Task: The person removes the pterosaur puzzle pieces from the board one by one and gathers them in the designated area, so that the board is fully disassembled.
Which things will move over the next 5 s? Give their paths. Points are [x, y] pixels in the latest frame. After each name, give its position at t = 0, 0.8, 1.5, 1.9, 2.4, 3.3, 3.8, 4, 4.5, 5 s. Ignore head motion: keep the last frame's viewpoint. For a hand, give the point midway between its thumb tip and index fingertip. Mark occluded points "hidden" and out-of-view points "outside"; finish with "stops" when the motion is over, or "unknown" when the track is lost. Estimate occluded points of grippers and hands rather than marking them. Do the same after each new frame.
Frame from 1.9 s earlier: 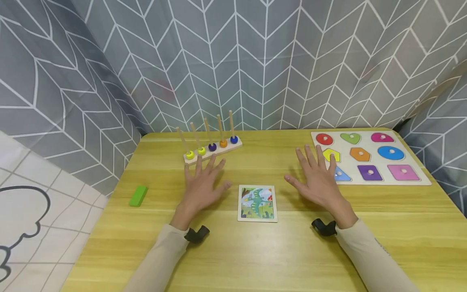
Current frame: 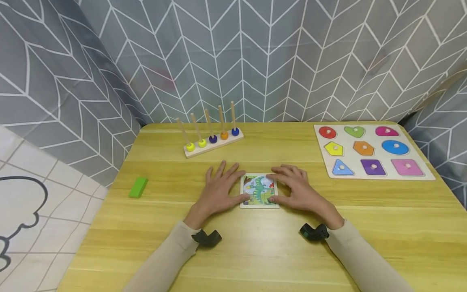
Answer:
dark green and brown corner puzzle piece: [249, 180] [249, 178] [254, 175] [259, 174] [265, 175] [268, 177] [268, 179] [269, 180] [267, 178] [255, 175]
light blue and teal puzzle piece: [260, 181] [260, 180] [264, 181] [267, 182] [270, 184] [272, 186] [273, 187] [273, 188] [272, 187] [265, 177]
right hand: [266, 189] [267, 190] [266, 190] [269, 188] [263, 181] [263, 185] [264, 187] [264, 187] [264, 185] [264, 175]

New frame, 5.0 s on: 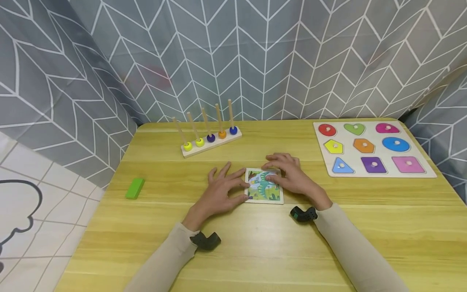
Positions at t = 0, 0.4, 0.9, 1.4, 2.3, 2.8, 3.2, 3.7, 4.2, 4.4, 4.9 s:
square dinosaur puzzle board: [264, 186] [264, 185] [265, 186] [265, 186] [264, 193] [264, 197] [265, 198] [265, 198] [265, 198] [265, 198] [265, 190]
dark green and brown corner puzzle piece: [253, 174] [253, 174] [254, 175] [254, 175] [259, 178] [262, 181] [262, 182] [262, 181] [262, 182] [262, 182] [255, 178]
light blue and teal puzzle piece: [263, 176] [264, 174] [264, 176] [264, 175] [268, 183] [270, 186] [270, 186] [270, 185] [270, 186] [270, 186] [265, 179]
right hand: [263, 174] [256, 174] [251, 178] [251, 179] [256, 184] [257, 186] [258, 186] [256, 185] [257, 186] [257, 186] [255, 180]

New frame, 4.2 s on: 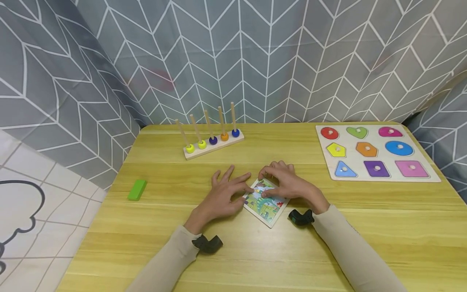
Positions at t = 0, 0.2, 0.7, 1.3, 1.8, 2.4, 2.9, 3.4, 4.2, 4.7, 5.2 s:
dark green and brown corner puzzle piece: [264, 185] [264, 184] [257, 181] [257, 181] [257, 181] [258, 181] [258, 180] [258, 182] [270, 172] [278, 168] [280, 165]
right hand: [259, 189] [259, 188] [257, 183] [257, 184] [257, 184] [257, 184] [255, 183] [256, 180] [269, 167] [277, 164] [281, 161]

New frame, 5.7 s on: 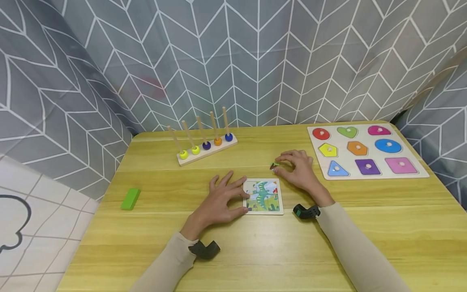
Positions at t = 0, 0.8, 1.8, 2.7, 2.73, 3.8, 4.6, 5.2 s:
dark green and brown corner puzzle piece: [274, 167] [274, 166] [271, 162] [265, 149] [265, 149] [264, 143] stops
right hand: [273, 166] [273, 166] [270, 163] [265, 149] [265, 149] [265, 143] [267, 142] [268, 157]

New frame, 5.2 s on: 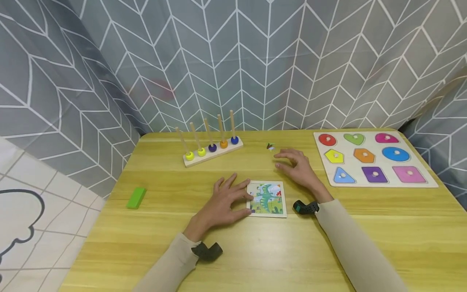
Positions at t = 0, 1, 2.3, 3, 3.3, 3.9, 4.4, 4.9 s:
right hand: [274, 161] [264, 188] stops

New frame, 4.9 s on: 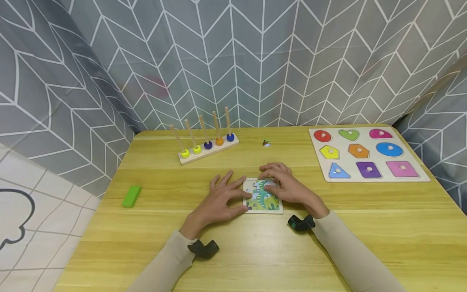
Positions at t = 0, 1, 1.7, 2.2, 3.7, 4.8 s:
light blue and teal puzzle piece: [262, 185] [262, 185] [262, 184] [261, 185] [260, 184] [269, 172]
right hand: [260, 184] [261, 187] [261, 187] [261, 187] [260, 185] [269, 173]

